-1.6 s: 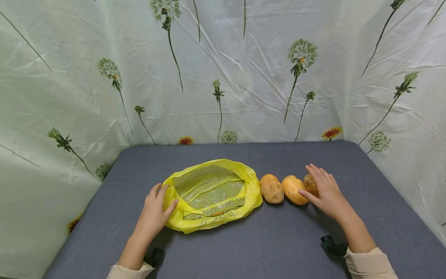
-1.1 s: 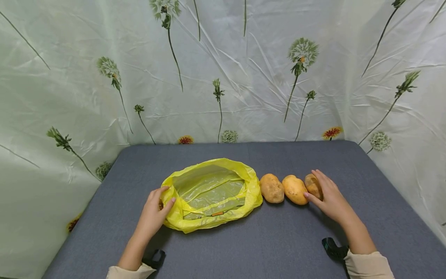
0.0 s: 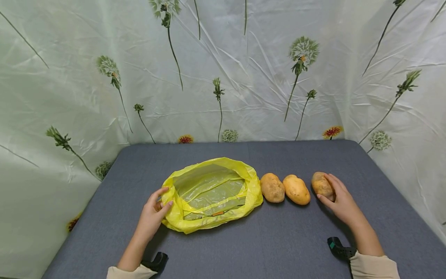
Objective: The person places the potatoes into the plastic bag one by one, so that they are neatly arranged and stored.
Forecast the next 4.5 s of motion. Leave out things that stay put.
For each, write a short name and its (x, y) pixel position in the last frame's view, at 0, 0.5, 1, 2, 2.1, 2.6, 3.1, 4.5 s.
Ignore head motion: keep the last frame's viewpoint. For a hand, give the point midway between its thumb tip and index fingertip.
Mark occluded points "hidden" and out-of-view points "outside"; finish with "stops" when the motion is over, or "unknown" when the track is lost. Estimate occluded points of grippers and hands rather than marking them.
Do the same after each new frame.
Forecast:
brownish potato: (323, 186) (325, 183) (324, 178) (304, 172) (300, 172) (279, 172) (251, 175) (206, 190)
right hand: (321, 185) (324, 181) (324, 179) (305, 177) (300, 176) (279, 176) (249, 179) (201, 193)

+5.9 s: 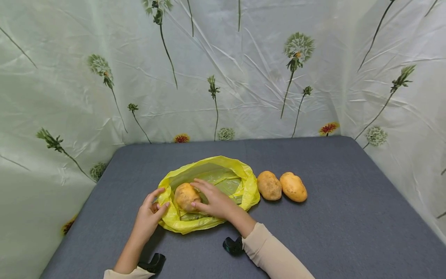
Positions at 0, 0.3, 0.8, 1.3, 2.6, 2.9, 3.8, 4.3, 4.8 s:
right hand: (188, 195) (193, 192) (209, 186) (227, 179) (272, 177) (281, 177) (288, 184) (289, 184) (292, 181)

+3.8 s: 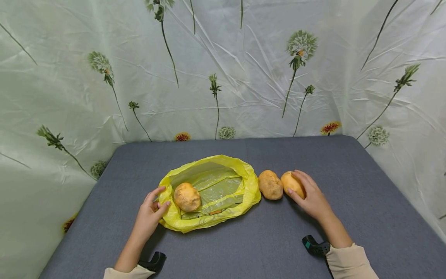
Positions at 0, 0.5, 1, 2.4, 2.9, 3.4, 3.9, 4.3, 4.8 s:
smooth yellow potato: (293, 185) (293, 185) (296, 182) (283, 176) (270, 175) (256, 176) (241, 178) (231, 179) (220, 182)
right hand: (289, 183) (290, 183) (293, 181) (281, 177) (268, 176) (253, 177) (237, 179) (226, 181) (214, 183)

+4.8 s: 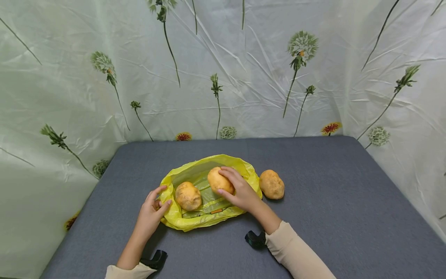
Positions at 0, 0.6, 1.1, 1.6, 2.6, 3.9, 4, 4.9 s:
smooth yellow potato: (221, 181) (211, 185) (208, 189) stops
right hand: (216, 183) (205, 185) (202, 188) (203, 186) (226, 178) (271, 180) stops

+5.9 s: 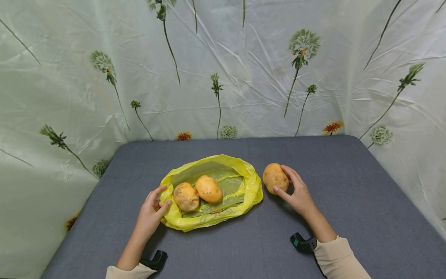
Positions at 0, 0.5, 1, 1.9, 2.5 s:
brownish potato: (275, 179) (272, 176) (260, 173) (234, 178) (230, 181)
right hand: (277, 178) (273, 176) (261, 174) (233, 178) (229, 180)

